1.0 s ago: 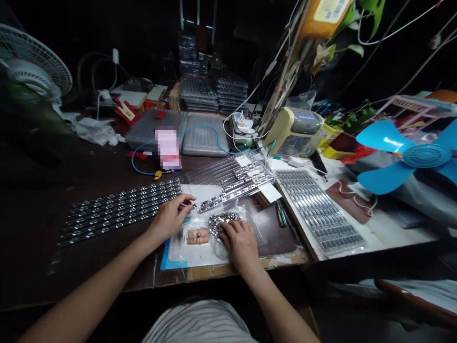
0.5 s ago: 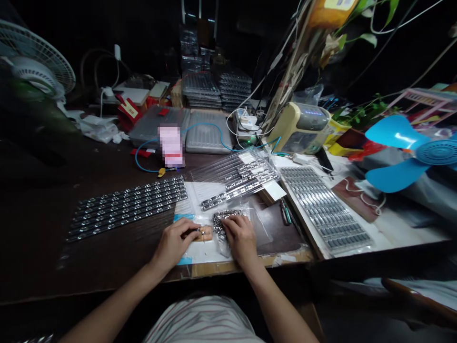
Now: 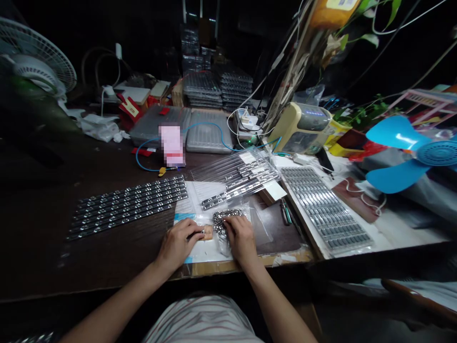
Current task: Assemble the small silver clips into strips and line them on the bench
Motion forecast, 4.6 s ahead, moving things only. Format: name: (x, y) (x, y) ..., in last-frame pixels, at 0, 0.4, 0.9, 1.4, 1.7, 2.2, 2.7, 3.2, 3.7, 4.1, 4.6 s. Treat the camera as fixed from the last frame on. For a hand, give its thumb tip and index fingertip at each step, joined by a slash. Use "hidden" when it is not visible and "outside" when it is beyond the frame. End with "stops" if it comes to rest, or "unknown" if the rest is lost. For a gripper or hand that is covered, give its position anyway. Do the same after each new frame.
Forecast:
small black and silver clip piece: (200, 232) (198, 227) (197, 228) hidden hidden hidden (170, 205) hidden hidden hidden hidden
small black and silver clip piece: hidden hidden hidden hidden hidden hidden (204, 207) (201, 202) (178, 216) (193, 225) (200, 232)
left hand: (203, 231)/(205, 231) (198, 227)/(201, 227) (197, 226)/(200, 225) (212, 231)/(214, 229) (211, 232)/(213, 230) (211, 232)/(213, 231) (180, 201)/(180, 200) (205, 200)/(203, 200) (186, 216)/(191, 213) (197, 225)/(199, 223) (200, 231)/(204, 229)
right hand: (227, 222)/(222, 220) (209, 228)/(210, 228) (201, 231)/(199, 228) (221, 222)/(219, 220) (224, 222)/(219, 220) (224, 223)/(220, 221) (224, 222)/(219, 221) (210, 228)/(210, 229) (200, 231)/(199, 230) (222, 226)/(220, 218) (229, 221)/(224, 217)

